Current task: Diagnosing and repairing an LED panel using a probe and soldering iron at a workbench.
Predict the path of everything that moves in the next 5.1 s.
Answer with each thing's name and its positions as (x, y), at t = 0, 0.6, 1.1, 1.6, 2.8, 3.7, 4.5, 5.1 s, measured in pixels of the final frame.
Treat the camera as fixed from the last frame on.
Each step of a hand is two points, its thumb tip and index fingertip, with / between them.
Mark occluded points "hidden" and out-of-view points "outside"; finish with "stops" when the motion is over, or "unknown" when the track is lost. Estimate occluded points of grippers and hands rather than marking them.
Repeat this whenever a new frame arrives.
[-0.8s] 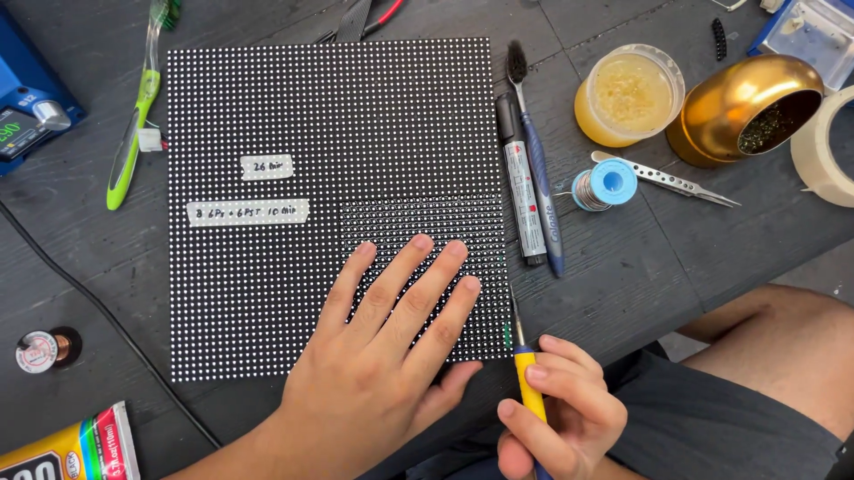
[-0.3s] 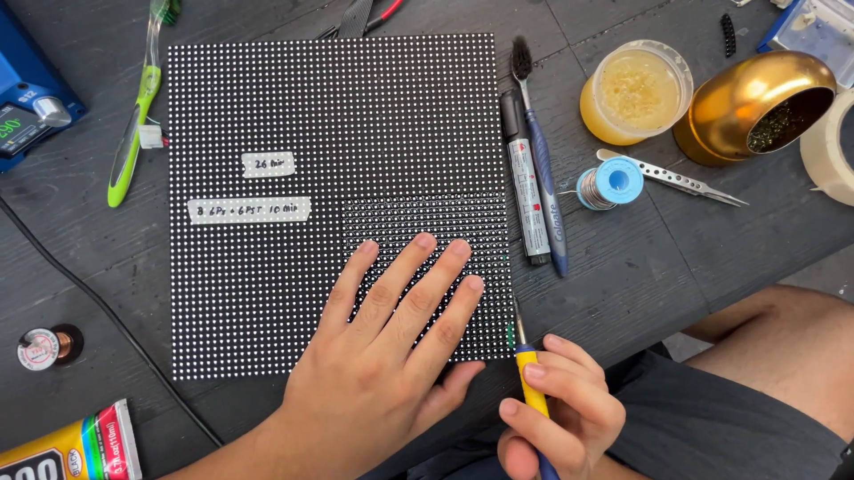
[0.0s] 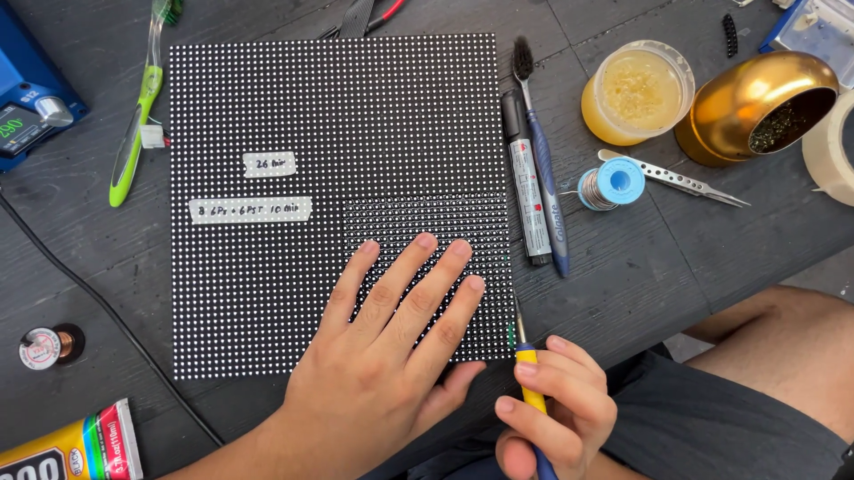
yellow and blue handled probe tool: (535, 403) (533, 397) (530, 396) (540, 399) (646, 466) (403, 438) (418, 329) (421, 332)
left hand: (482, 357)/(479, 283) (482, 359)/(476, 282) (481, 359)/(476, 283) (480, 360)/(475, 286) (479, 373)/(474, 298) (464, 470)/(462, 444) (491, 426)/(439, 366) (492, 427)/(445, 358)
right hand: (524, 475)/(512, 401) (527, 465)/(509, 398) (519, 467)/(503, 395) (523, 466)/(510, 397) outside/(629, 468) outside/(597, 421) (522, 414)/(578, 388) (511, 410)/(549, 366)

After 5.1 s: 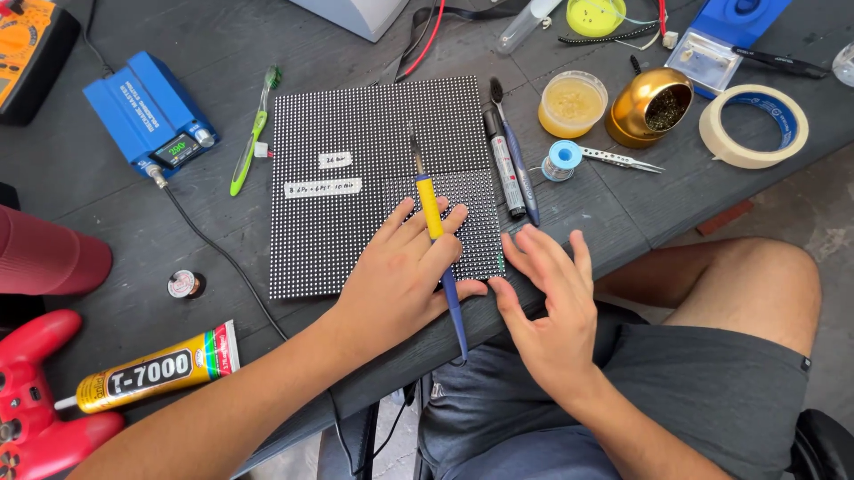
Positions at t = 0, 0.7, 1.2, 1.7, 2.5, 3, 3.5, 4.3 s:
right hand: (495, 279)/(514, 239) (506, 281)/(535, 247) (512, 285)/(537, 256) (513, 288)/(552, 250) (506, 280)/(537, 244) (507, 296)/(542, 259) (548, 351)/(566, 334) (493, 342)/(512, 259)

